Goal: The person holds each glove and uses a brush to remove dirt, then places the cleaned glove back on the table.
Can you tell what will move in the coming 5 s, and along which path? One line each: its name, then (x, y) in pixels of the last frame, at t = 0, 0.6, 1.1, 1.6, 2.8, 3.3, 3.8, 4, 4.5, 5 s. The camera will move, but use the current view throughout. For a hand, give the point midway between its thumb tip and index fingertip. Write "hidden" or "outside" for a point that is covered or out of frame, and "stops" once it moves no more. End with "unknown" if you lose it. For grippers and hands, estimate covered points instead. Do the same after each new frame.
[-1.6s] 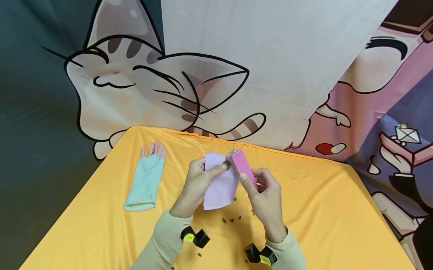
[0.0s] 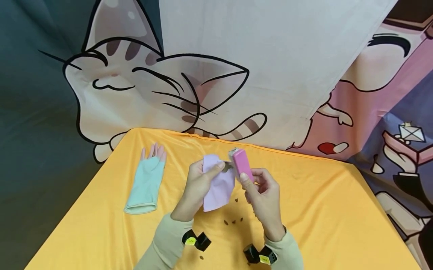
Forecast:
purple rubber glove: (218, 184) (218, 184) (215, 181) (209, 177) (215, 179) (224, 191) (219, 185) (219, 185) (223, 188) (215, 182)
left hand: (224, 165) (222, 163) (220, 162) (209, 155) (215, 157) (231, 172) (224, 164) (224, 164) (231, 169) (219, 162)
right hand: (244, 176) (242, 177) (246, 176) (237, 179) (235, 180) (237, 177) (239, 179) (239, 179) (241, 176) (242, 176)

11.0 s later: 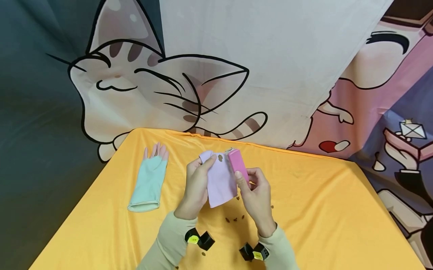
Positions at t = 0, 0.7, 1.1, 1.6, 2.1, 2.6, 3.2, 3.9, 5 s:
purple rubber glove: (221, 179) (224, 182) (222, 179) (222, 179) (220, 178) (213, 177) (203, 181) (184, 160) (182, 171)
pink scrub brush: (242, 177) (242, 176) (243, 176) (245, 175) (244, 176) (247, 176) (255, 174) (274, 173) (285, 195)
left hand: (218, 157) (226, 159) (221, 157) (220, 157) (217, 155) (212, 157) (209, 163) (182, 157) (176, 174)
right hand: (239, 174) (237, 175) (239, 174) (240, 173) (239, 174) (243, 173) (250, 172) (270, 170) (279, 191)

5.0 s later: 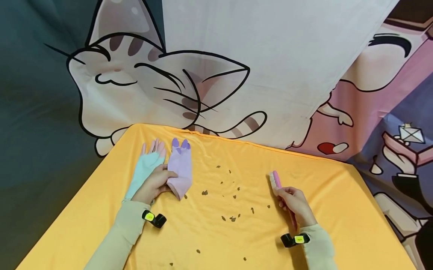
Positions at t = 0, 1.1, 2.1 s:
purple rubber glove: (180, 169) hidden (180, 178)
right hand: (277, 191) (278, 193) (287, 197)

